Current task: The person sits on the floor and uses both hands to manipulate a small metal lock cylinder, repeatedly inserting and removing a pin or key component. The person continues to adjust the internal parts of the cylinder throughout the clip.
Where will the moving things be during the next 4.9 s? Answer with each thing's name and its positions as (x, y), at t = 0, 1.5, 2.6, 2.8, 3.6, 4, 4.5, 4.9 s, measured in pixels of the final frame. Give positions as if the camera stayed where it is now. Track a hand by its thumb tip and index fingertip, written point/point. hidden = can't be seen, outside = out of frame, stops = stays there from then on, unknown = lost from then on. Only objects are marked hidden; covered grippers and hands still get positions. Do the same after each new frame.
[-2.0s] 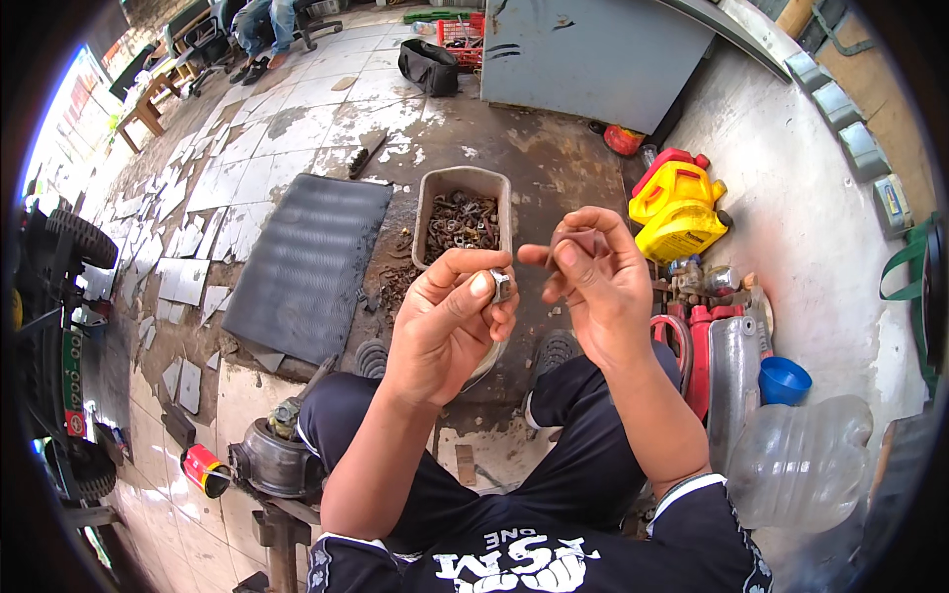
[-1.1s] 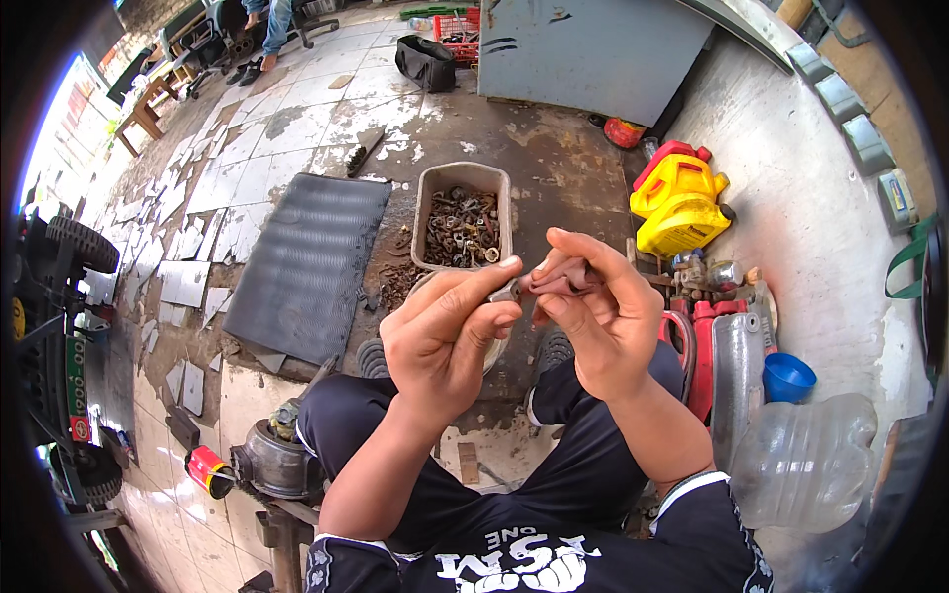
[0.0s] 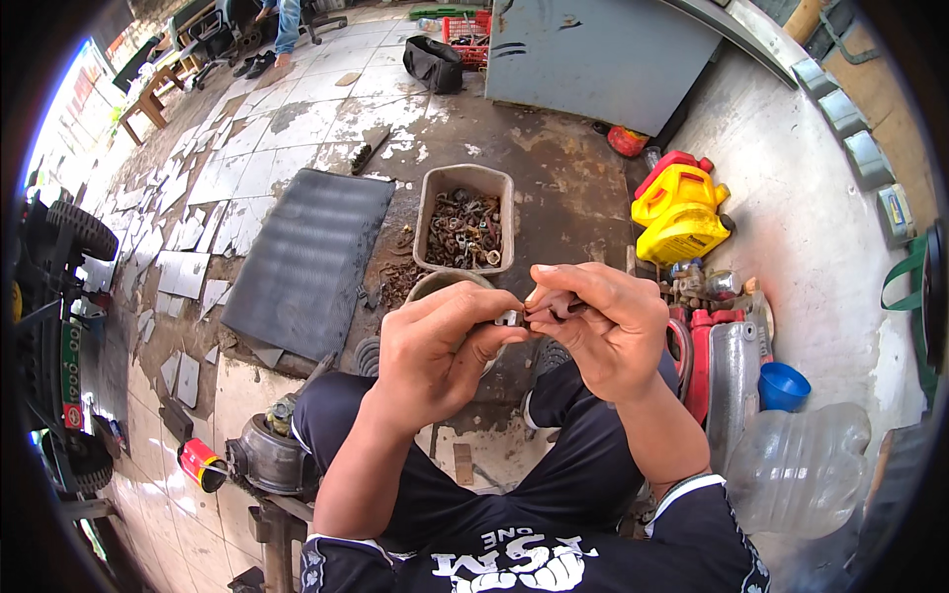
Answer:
folded reddish-brown sandpaper: (553, 305) (577, 308) (538, 292) (534, 286) (547, 288) (555, 301) (552, 284) (563, 284)
left hand: (519, 334)/(512, 307) (528, 348)/(530, 336) (517, 328)/(518, 308) (516, 326)/(517, 311) (521, 323)/(519, 315) (520, 330)/(534, 321) (537, 334)/(535, 328) (522, 320)/(525, 312)
right hand: (540, 316)/(535, 269) (562, 335)/(544, 282) (534, 301)/(522, 273) (534, 300)/(517, 275) (538, 295)/(528, 278) (548, 312)/(540, 298) (540, 292)/(542, 284) (572, 291)/(558, 278)

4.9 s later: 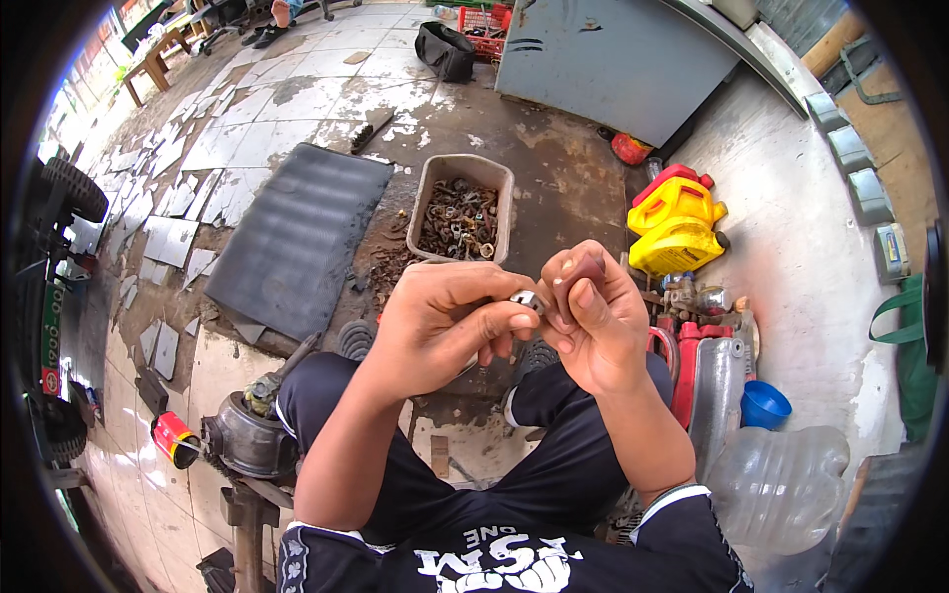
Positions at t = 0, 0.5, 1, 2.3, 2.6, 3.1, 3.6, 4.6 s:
small metal hex nut: (525, 301) (523, 319) (529, 299) (541, 316) (538, 322) (534, 305) (534, 293) (529, 294)
folded reddish-brown sandpaper: (578, 282) (588, 298) (571, 286) (587, 314) (586, 314) (580, 303) (581, 294) (573, 280)
left hand: (532, 315)/(534, 307) (508, 324)/(518, 302) (542, 320)/(520, 299) (531, 327)/(540, 300) (534, 332)/(542, 306) (531, 317)/(533, 291) (527, 308)/(529, 282) (527, 303)/(530, 277)
right hand: (587, 290)/(572, 275) (574, 314)/(568, 270) (559, 299)/(546, 261) (566, 332)/(561, 288) (563, 332)/(558, 289) (559, 317)/(554, 278) (558, 305)/(557, 278) (551, 291)/(554, 264)

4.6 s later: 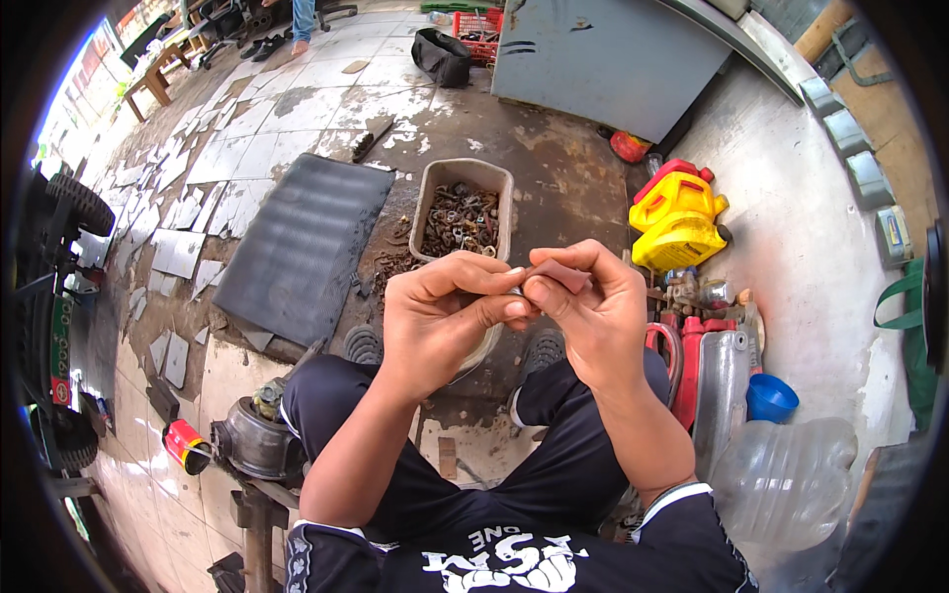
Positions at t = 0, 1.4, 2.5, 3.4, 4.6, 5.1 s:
small metal hex nut: (516, 291) (492, 260) (505, 284) (527, 301) (458, 264) (435, 243)
folded reddish-brown sandpaper: (559, 276) (583, 260) (547, 284) (554, 260) (506, 231) (486, 230)
left hand: (514, 300)/(516, 275) (487, 279)/(493, 246) (491, 289)/(487, 276) (512, 296)/(512, 282) (440, 256)/(447, 222) (387, 221)/(364, 161)
right hand: (536, 288)/(540, 261) (564, 273)/(562, 230) (519, 296)/(521, 273) (545, 268)/(548, 256) (473, 250)/(461, 223) (458, 236)/(448, 225)

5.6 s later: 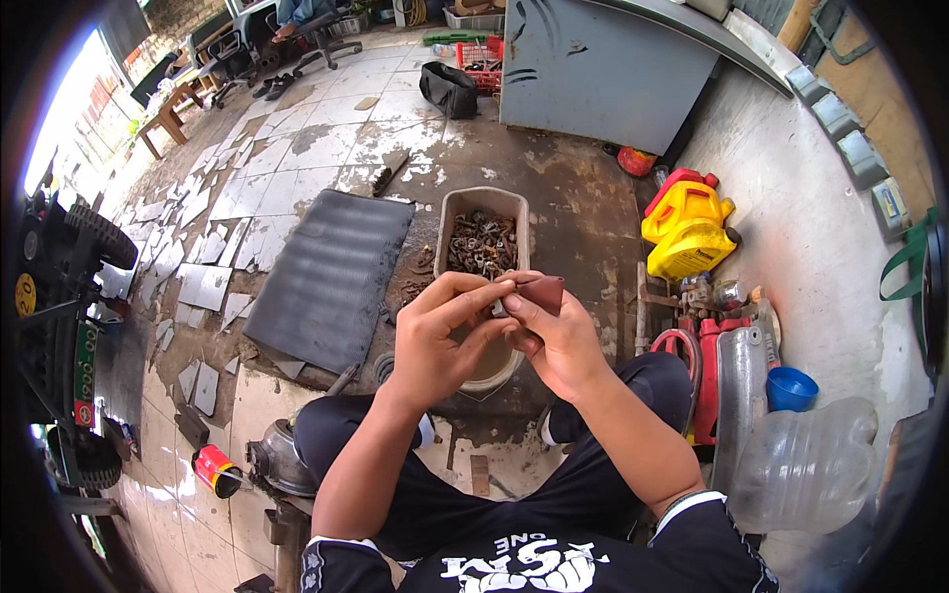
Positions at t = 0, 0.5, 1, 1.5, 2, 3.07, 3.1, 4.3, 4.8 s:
small metal hex nut: (500, 308) (479, 309) (478, 313) (477, 313) (473, 319) (475, 328) (475, 324) (477, 295) (511, 268)
folded reddish-brown sandpaper: (540, 295) (537, 311) (503, 304) (502, 312) (494, 307) (495, 309) (496, 301) (539, 275) (548, 257)
left hand: (505, 321)/(507, 280) (489, 332)/(481, 289) (488, 334)/(478, 300) (489, 332)/(479, 303) (485, 333)/(473, 304) (483, 350)/(470, 315) (481, 349)/(469, 313) (457, 299)/(467, 270) (504, 271)/(504, 244)
right hand: (518, 292)/(510, 279) (522, 314)/(527, 299) (500, 323)/(504, 307) (502, 325)/(502, 311) (495, 324)/(496, 313) (503, 319)/(500, 307) (508, 312)/(502, 301) (545, 266)/(535, 263) (525, 262)/(533, 247)

